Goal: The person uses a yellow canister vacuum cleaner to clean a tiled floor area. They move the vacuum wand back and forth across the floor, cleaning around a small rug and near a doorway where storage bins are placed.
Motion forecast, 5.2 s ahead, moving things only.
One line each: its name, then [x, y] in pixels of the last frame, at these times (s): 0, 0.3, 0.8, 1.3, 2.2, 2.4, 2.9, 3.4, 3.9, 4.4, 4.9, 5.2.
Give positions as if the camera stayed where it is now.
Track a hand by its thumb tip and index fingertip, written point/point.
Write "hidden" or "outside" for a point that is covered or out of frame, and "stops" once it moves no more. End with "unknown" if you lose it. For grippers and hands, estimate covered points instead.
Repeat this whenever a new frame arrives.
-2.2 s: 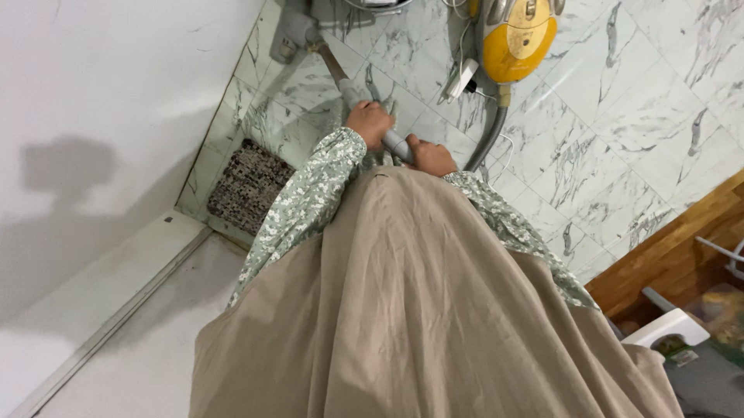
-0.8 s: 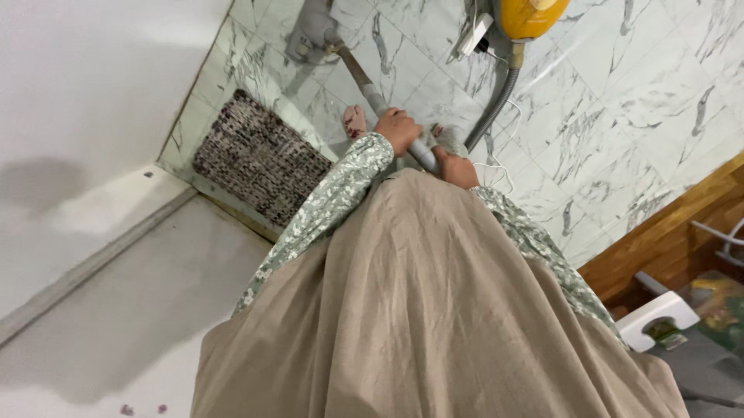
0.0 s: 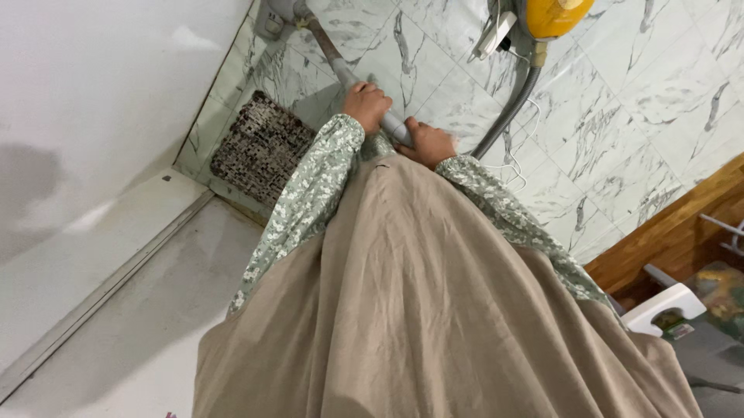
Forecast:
grey vacuum wand with floor nozzle: [341, 67] [353, 83] [406, 122] [465, 150] [391, 61] [386, 54] [404, 92] [468, 157] [513, 166] [535, 126] [533, 113] [524, 116]
left hand: [375, 120]/[383, 111] [381, 130]/[390, 124] [432, 172]/[440, 162] [486, 194]/[492, 193] [409, 120]/[416, 119] [402, 113]/[408, 112] [412, 146]/[422, 143] [466, 194]/[473, 192] [509, 202]/[513, 200] [519, 159]/[527, 152] [529, 147]/[535, 141] [531, 154]/[536, 146]
right hand: [397, 147]/[412, 127] [403, 160]/[417, 138] [462, 190]/[468, 174] [507, 228]/[518, 214] [424, 154]/[440, 140] [419, 151]/[435, 135] [432, 180]/[447, 167] [487, 231]/[498, 217] [531, 237]/[540, 225] [568, 192]/[572, 177] [574, 179]/[579, 160] [567, 176]/[571, 161]

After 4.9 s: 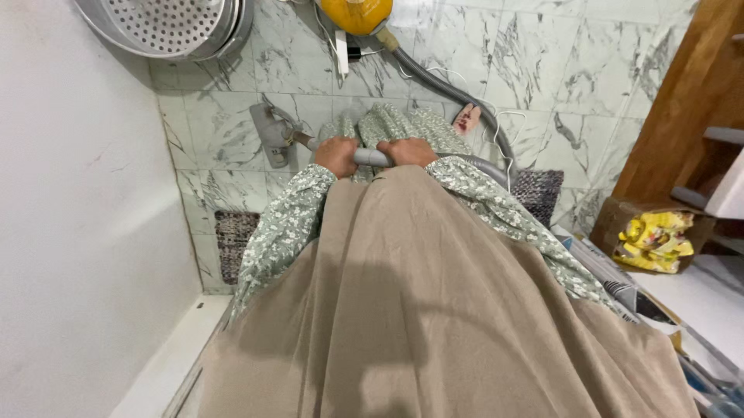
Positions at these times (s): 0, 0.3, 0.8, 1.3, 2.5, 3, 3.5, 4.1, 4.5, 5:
grey vacuum wand with floor nozzle: [315, 144] [320, 145] [384, 142] [454, 147] [453, 201] [523, 198] [491, 227] [438, 267] [474, 257] [452, 276]
left hand: [352, 161]/[353, 152] [362, 163]/[362, 153] [424, 160]/[425, 149] [496, 165]/[496, 158] [497, 211]/[498, 208] [574, 203]/[574, 202] [538, 220]/[539, 214] [481, 261]/[483, 255] [530, 252]/[528, 244] [500, 275]/[500, 266]
right hand: [383, 175]/[383, 153] [391, 168]/[390, 151] [461, 168]/[460, 147] [552, 168]/[537, 150] [537, 236]/[530, 213] [626, 234]/[618, 212] [588, 240]/[579, 228] [521, 276]/[510, 263] [574, 276]/[561, 259] [537, 287]/[526, 272]

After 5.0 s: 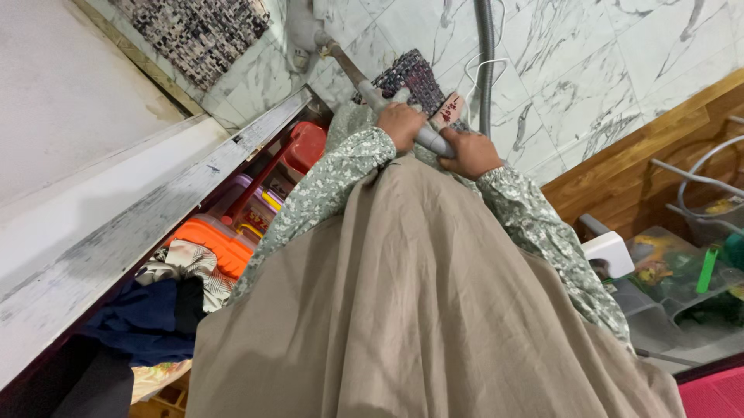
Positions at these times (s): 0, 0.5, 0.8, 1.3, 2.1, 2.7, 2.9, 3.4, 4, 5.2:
grey vacuum wand with floor nozzle: [367, 89] [393, 106] [368, 99] [396, 108] [375, 79] [396, 78] [377, 48] [420, 72] [410, 8] outside
left hand: [411, 135]/[420, 126] [445, 149]/[445, 141] [415, 153]/[417, 136] [438, 145]/[437, 143] [404, 127]/[411, 123] [416, 131]/[427, 126] [403, 103]/[410, 100] [446, 123]/[450, 118] [437, 58]/[444, 54] outside
right hand: [442, 161]/[444, 139] [469, 180]/[471, 153] [442, 172]/[445, 150] [462, 187]/[467, 161] [427, 163]/[437, 144] [434, 169]/[447, 147] [419, 139]/[435, 117] [467, 160]/[476, 139] [461, 95]/[474, 77] [404, 34]/[421, 11]

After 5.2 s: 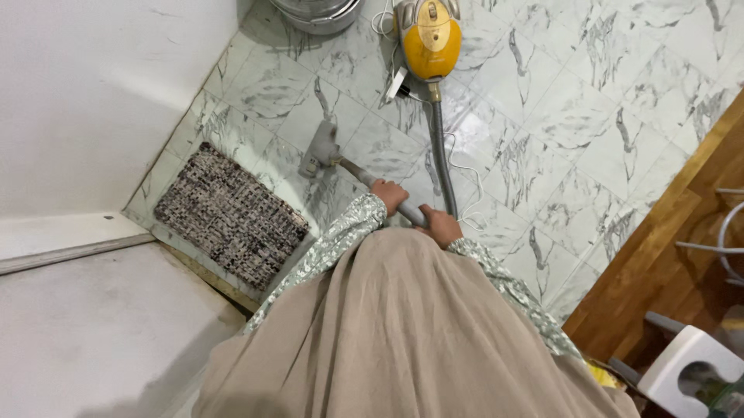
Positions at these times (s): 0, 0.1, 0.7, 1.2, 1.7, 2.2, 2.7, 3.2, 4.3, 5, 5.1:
grey vacuum wand with floor nozzle: [364, 176] [358, 171] [374, 192] [342, 165] [387, 191] [396, 189] [403, 197] [430, 220] [447, 239] [431, 231] [439, 235]
left hand: [393, 203]/[401, 201] [388, 201]/[396, 198] [408, 230]/[413, 222] [371, 192]/[379, 189] [415, 231]/[428, 226] [416, 221]/[428, 217] [423, 229]/[433, 224] [454, 256]/[461, 253] [470, 280]/[476, 277] [443, 268]/[450, 263] [450, 274]/[457, 270]
right hand: [414, 228]/[421, 211] [407, 221]/[412, 205] [418, 251]/[427, 229] [385, 222]/[394, 203] [433, 258]/[441, 237] [439, 250]/[444, 225] [451, 253]/[451, 235] [481, 281]/[481, 265] [496, 322]/[497, 292] [469, 306]/[474, 279] [477, 312]/[481, 282]

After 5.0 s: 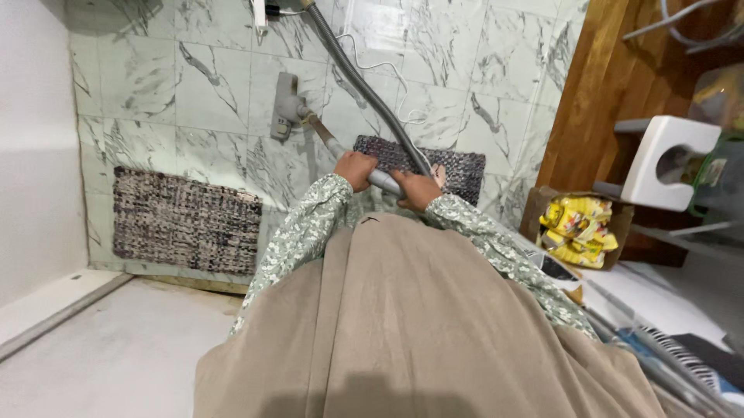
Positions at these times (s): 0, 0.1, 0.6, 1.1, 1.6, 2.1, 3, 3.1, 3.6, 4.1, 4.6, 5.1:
grey vacuum wand with floor nozzle: [335, 147] [345, 148] [422, 156] [417, 152] [425, 155] [446, 151] [402, 135] [408, 133] [493, 127] [567, 128] [521, 129] [523, 123]
left hand: [368, 178]/[373, 170] [377, 181]/[381, 173] [462, 188]/[465, 178] [454, 180]/[451, 171] [462, 182]/[464, 172] [484, 180]/[484, 172] [441, 161]/[442, 152] [445, 158]/[447, 149] [530, 151]/[530, 143] [598, 160]/[606, 151] [550, 156]/[552, 146] [576, 145]/[575, 133]
right hand: [401, 203]/[395, 174] [411, 204]/[403, 174] [506, 205]/[491, 178] [500, 192]/[482, 168] [508, 196]/[492, 170] [534, 195]/[518, 166] [497, 165]/[486, 146] [506, 163]/[497, 142] [599, 165]/[595, 143] [676, 182]/[670, 157] [630, 169]/[618, 146] [660, 162]/[645, 134]

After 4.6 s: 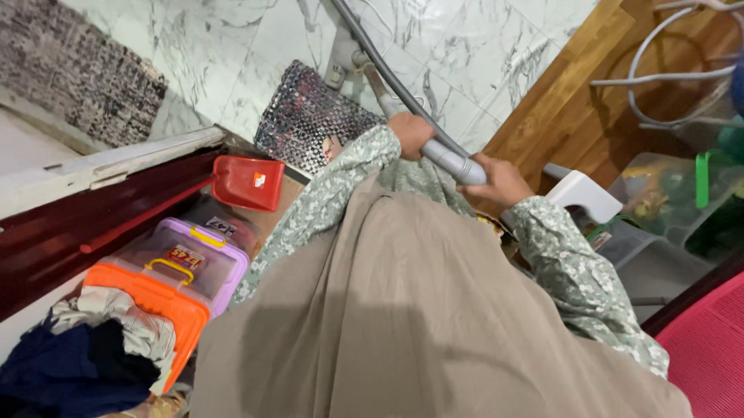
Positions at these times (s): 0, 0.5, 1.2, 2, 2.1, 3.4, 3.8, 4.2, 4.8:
grey vacuum wand with floor nozzle: [391, 106] [381, 96] [330, 127] [290, 140] [299, 148] [255, 122] [270, 121] [302, 125] [273, 151]
left hand: [415, 150]/[423, 141] [423, 143]/[428, 131] [368, 166]/[372, 158] [331, 183]/[335, 169] [337, 193]/[341, 175] [294, 159]/[301, 150] [307, 159]/[313, 149] [333, 170]/[342, 159] [312, 185]/[315, 176]
right hand: [460, 190]/[467, 164] [472, 189]/[482, 159] [413, 207]/[416, 178] [358, 202]/[363, 180] [365, 204]/[368, 185] [322, 175]/[320, 150] [331, 181]/[336, 156] [355, 198]/[360, 170] [334, 198]/[337, 177]

